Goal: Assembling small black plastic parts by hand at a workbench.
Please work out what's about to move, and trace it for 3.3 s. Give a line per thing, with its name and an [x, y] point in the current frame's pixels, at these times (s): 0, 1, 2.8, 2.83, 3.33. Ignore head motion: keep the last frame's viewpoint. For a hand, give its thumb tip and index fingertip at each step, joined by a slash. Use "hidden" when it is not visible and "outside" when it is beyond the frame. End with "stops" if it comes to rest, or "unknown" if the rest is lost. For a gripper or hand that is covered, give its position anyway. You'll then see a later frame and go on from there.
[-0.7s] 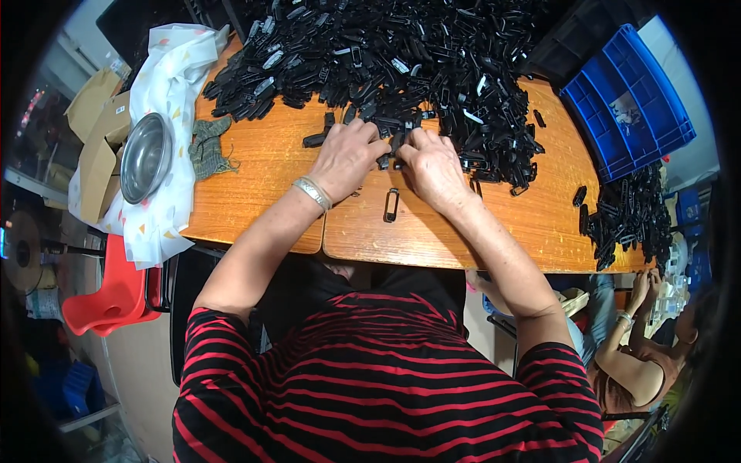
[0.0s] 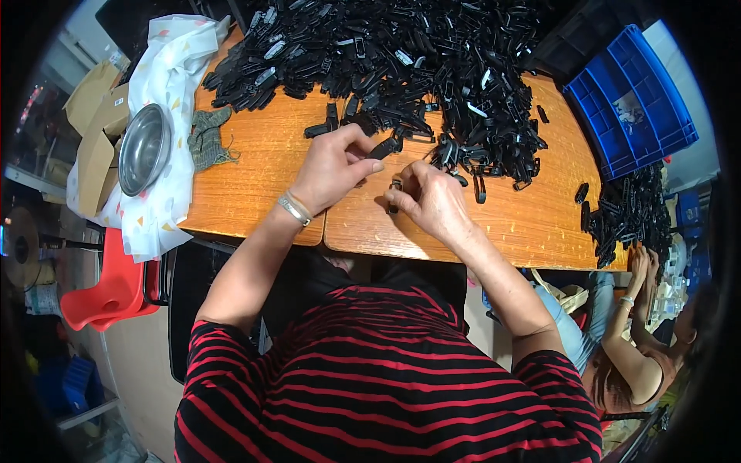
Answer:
black plastic loop frame: [394, 197] [406, 200] [308, 246] [292, 250] hidden
flat black plastic cover: [382, 148] [348, 182] [304, 242] [290, 246] hidden
left hand: [375, 164]/[368, 155] [329, 179]/[332, 171] [296, 219]/[315, 238] [286, 226]/[301, 246] [344, 184]/[341, 170]
right hand: [389, 193]/[410, 184] [409, 202]/[415, 194] [311, 255]/[314, 217] [311, 261]/[310, 226] [408, 141]/[392, 125]

